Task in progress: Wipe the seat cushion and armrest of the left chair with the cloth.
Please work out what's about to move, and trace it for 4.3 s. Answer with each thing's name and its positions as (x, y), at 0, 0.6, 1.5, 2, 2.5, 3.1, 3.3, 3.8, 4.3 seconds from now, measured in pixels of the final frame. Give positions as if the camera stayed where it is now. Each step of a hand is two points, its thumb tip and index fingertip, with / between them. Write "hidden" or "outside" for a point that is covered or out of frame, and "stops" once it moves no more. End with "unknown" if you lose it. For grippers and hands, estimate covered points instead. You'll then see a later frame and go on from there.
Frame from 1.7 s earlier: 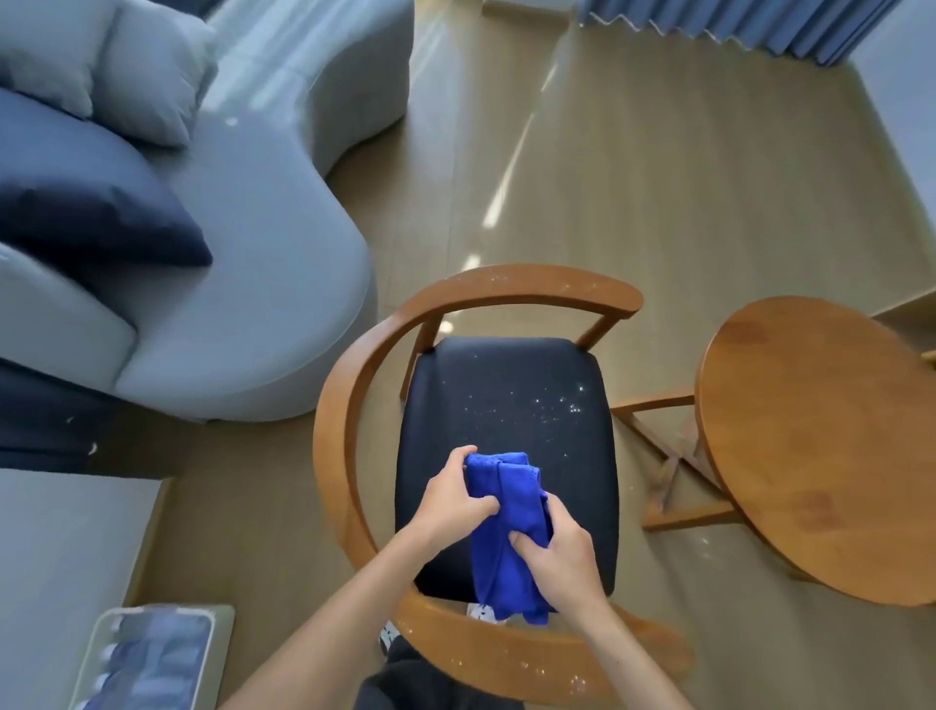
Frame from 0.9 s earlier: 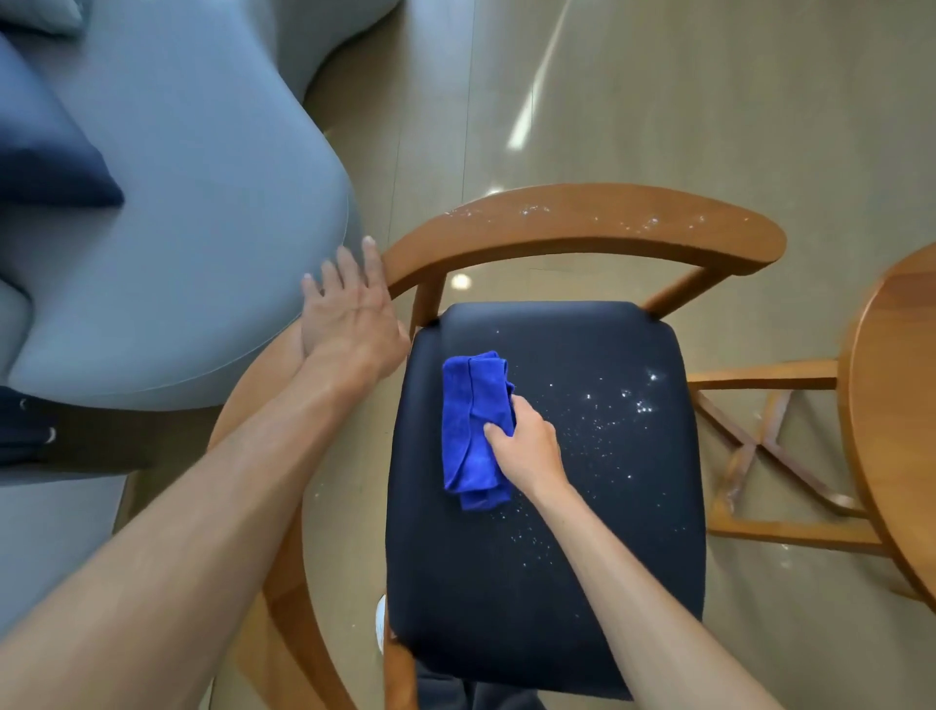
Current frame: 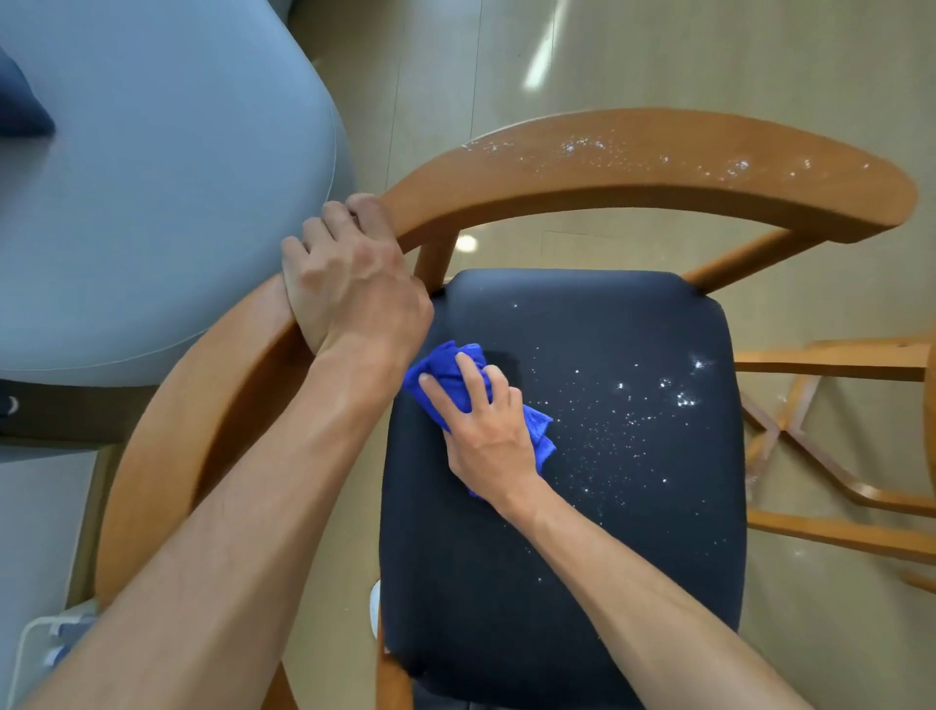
blue cloth: (477, 410) (724, 367) (647, 367) (700, 438) (708, 482) (518, 575) (530, 489) (444, 558) (507, 630)
right hand: (468, 419)/(436, 378) (704, 357)/(747, 320) (618, 373)/(647, 329) (693, 444)/(705, 397) (685, 491)/(714, 448) (535, 606)/(489, 560) (539, 489)/(496, 458) (457, 563)/(410, 554) (524, 629)/(470, 620)

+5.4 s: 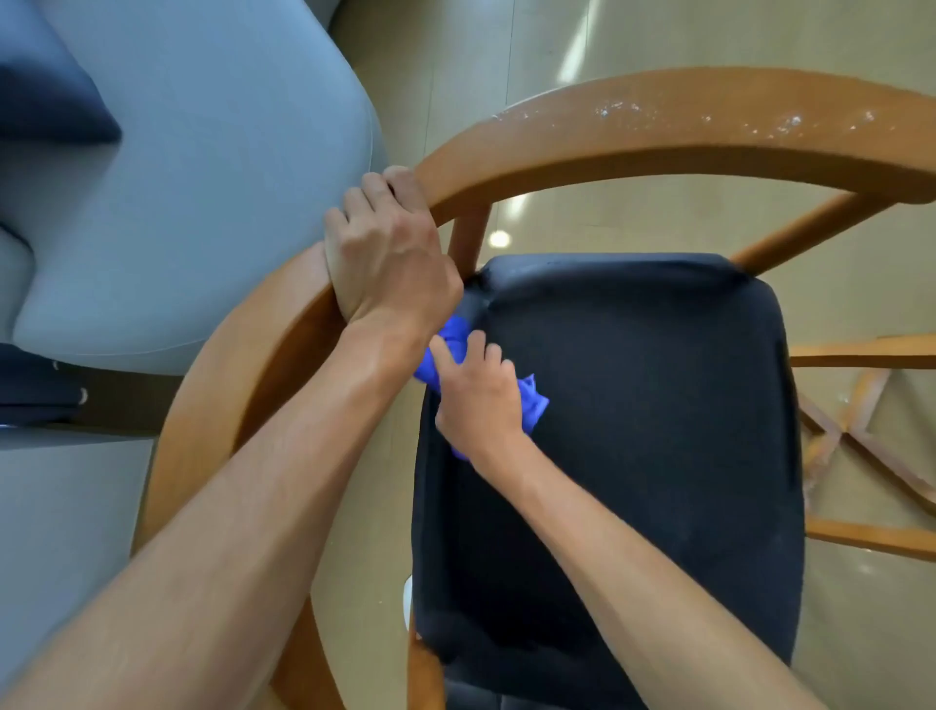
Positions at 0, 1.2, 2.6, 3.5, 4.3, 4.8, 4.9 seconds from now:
blue cloth: (477, 384) (599, 415) (799, 542) (578, 627) (537, 677) (829, 681) (879, 669)
left hand: (418, 272)/(385, 220) (420, 256)/(383, 196) (495, 542)/(519, 448) (499, 534)/(520, 446) (518, 561)/(522, 447) stops
right hand: (458, 418)/(445, 367) (595, 417)/(595, 362) (817, 584)/(802, 523) (607, 651)/(552, 635) outside outside/(824, 700) outside/(861, 690)

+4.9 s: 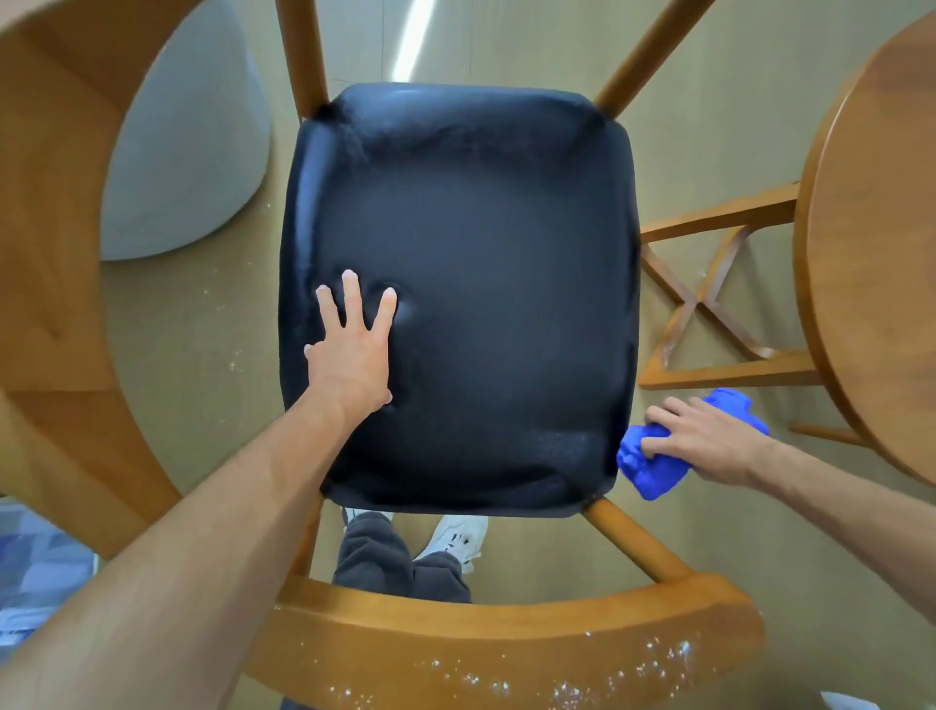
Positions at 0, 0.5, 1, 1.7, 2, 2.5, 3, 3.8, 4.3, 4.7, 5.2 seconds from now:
blue cloth: (683, 445) (576, 517) (622, 499) (456, 428) (598, 282) (512, 357) (499, 317) (386, 228) (392, 287) (364, 399) (361, 165)
left hand: (388, 396)/(386, 288) (385, 395)/(385, 289) (385, 397)/(385, 288) (386, 393)/(385, 287) (387, 390)/(386, 286) (390, 392)/(387, 282) (451, 280)/(414, 236) (377, 234)/(397, 188) (377, 293)/(418, 279) (372, 417)/(409, 407) (373, 162)/(381, 111)
right hand: (728, 462)/(668, 460) (591, 512)/(545, 507) (624, 494)/(592, 491) (486, 451)/(455, 422) (610, 294)/(608, 247) (534, 366)/(516, 324) (583, 293)/(589, 263) (559, 312)/(582, 274) stops

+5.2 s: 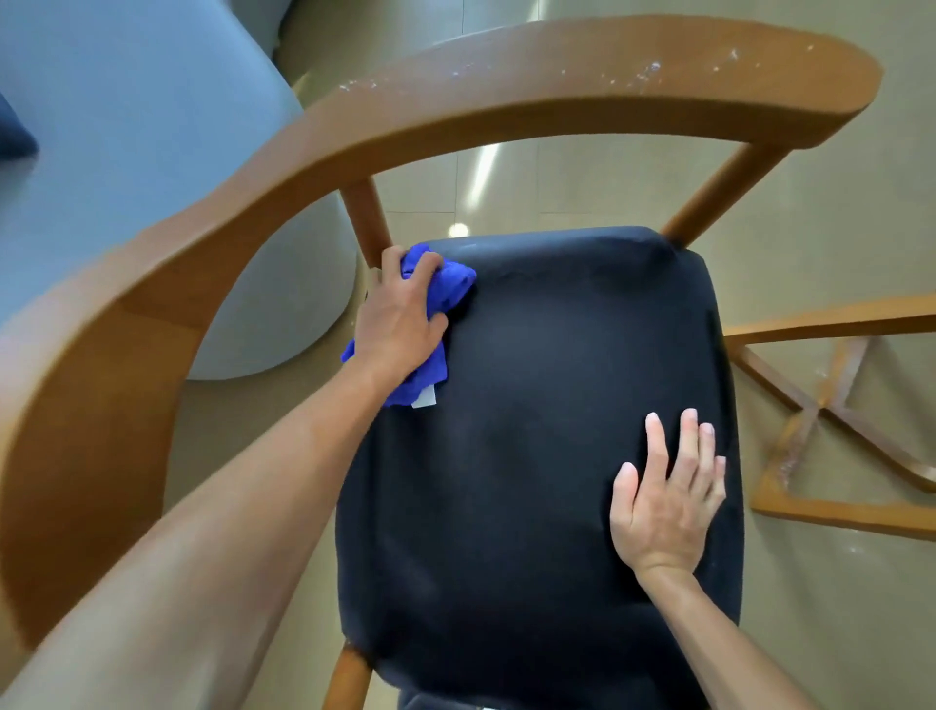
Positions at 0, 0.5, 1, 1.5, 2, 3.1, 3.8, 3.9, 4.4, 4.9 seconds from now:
blue cloth: (417, 322) (530, 471) (534, 549) (527, 582) (492, 551) (650, 349) (699, 435) (710, 428) (675, 304) (580, 273)
left hand: (428, 317)/(436, 271) (534, 452)/(572, 450) (542, 569)/(579, 538) (448, 476)/(454, 423) (365, 465)/(410, 409) (436, 520)/(417, 419) (493, 540)/(480, 414) stops
right hand: (637, 464)/(665, 418) (634, 463)/(662, 418) (634, 463)/(660, 420) (627, 460)/(643, 418) (510, 562)/(458, 526) (642, 373)/(652, 313) (709, 467)/(714, 405) (707, 469)/(727, 423) (664, 314)/(705, 274) (590, 284)/(593, 230)

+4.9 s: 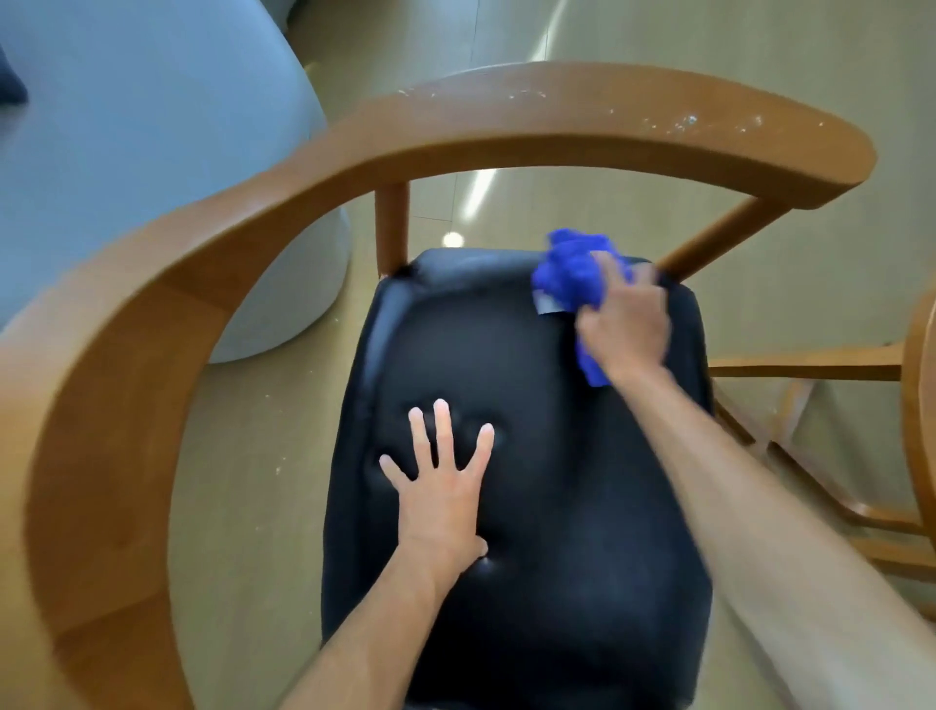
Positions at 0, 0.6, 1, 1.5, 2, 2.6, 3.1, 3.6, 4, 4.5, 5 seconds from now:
blue cloth: (588, 296) (452, 309) (654, 286) (554, 486) hidden hidden hidden hidden hidden hidden hidden
right hand: (598, 307)/(605, 257) (466, 324)/(446, 278) (649, 289)/(681, 253) (548, 487)/(565, 432) unknown

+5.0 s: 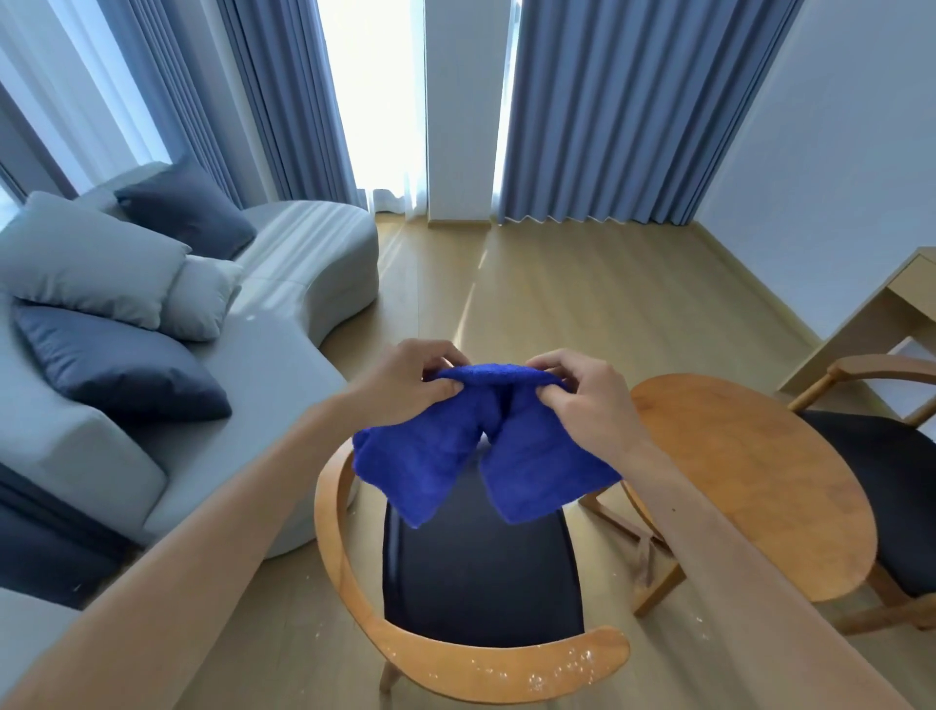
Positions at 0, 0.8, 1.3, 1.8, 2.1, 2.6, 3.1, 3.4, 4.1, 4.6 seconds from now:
blue cloth: (483, 427) (561, 427) (536, 409) (531, 444) (511, 451) (503, 443) (512, 428) (524, 457) (496, 464) (520, 455)
left hand: (453, 379)/(468, 372) (567, 496)/(532, 432) (542, 430)/(534, 436) (534, 358)/(543, 362) (501, 342)/(523, 352) (482, 359)/(483, 373) (445, 333)/(468, 351) (441, 343)/(482, 363) (489, 401)/(479, 386) (467, 385)/(451, 388)
right hand: (546, 387)/(519, 372) (555, 370)/(563, 351) (566, 374)/(572, 360) (535, 383)/(530, 356) (589, 398)/(559, 397) (626, 408)/(596, 400) (592, 378)/(579, 387) (590, 413)/(570, 403) (547, 423)/(535, 424) (573, 405)/(566, 405)

